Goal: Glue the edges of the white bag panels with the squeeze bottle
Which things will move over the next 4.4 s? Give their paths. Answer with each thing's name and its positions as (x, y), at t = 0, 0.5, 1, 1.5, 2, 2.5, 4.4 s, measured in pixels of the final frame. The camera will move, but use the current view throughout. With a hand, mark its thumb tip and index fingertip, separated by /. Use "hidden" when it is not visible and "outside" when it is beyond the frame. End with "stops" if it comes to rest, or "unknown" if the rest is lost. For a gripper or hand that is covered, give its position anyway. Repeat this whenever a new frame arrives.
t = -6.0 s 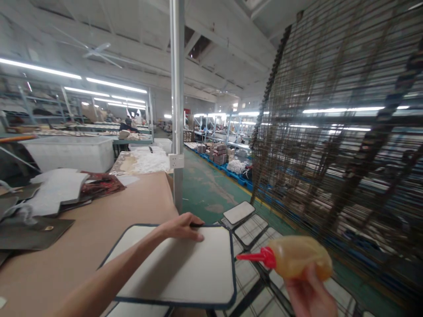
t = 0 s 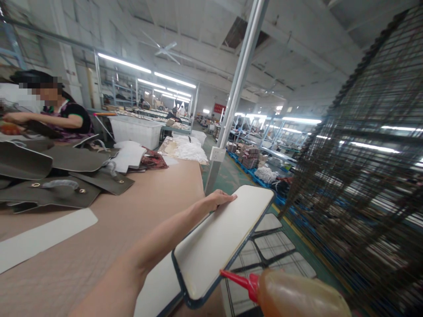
glue squeeze bottle with red nozzle: hidden hidden (310, 255) (309, 253) (302, 252) (294, 248) hidden
white bag panel with dark trim: (223, 236) (222, 231) (219, 240) (233, 242) (232, 241) (232, 241) (247, 265)
left hand: (240, 197)/(233, 204) (234, 191)/(230, 194) (238, 200)/(230, 208) (245, 215)/(242, 216) (243, 213)/(240, 214) (244, 213)/(241, 214) (248, 251)/(249, 250)

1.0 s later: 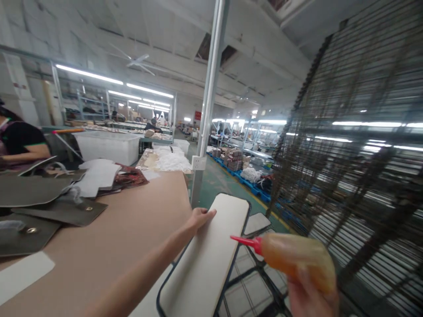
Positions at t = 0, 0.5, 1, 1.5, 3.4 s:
glue squeeze bottle with red nozzle: (293, 256) (292, 253) (286, 254) (279, 251) hidden
white bag panel with dark trim: (206, 257) (219, 257) (219, 256) (219, 256) (243, 273)
left hand: (221, 209)/(215, 218) (228, 225)/(227, 226) (227, 223)/(225, 223) (227, 223)/(227, 224) (242, 258)/(243, 257)
right hand: (298, 263)/(308, 250) (297, 260)/(312, 251) (295, 253)/(306, 242) (285, 257)/(299, 246) unknown

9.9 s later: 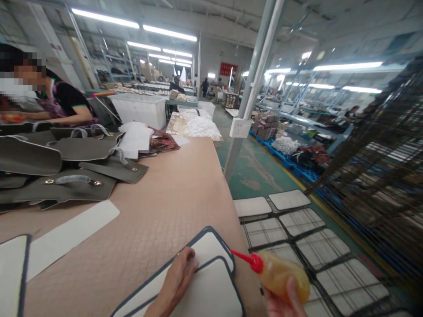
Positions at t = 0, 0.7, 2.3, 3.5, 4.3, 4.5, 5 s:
glue squeeze bottle with red nozzle: hidden (303, 301) outside hidden (295, 267) (287, 261) (283, 260)
white bag panel with dark trim: (195, 299) outside outside outside (188, 286) stops
left hand: (196, 264)/(197, 257) outside/(206, 279) (265, 312)/(250, 308) (229, 256)/(226, 262) (203, 245)/(205, 245) (201, 247)/(205, 248) (203, 250)/(204, 252)

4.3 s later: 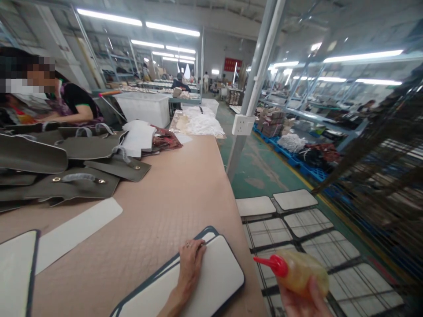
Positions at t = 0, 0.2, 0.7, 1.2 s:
glue squeeze bottle with red nozzle: (299, 272) (290, 266) (287, 264) (285, 262)
left hand: (203, 246)/(206, 245) (202, 248)/(205, 248) (203, 250)/(205, 253) (203, 251)/(207, 254)
right hand: (311, 271)/(302, 266) (301, 262)/(294, 256) (296, 261)/(291, 255) (294, 260)/(289, 255)

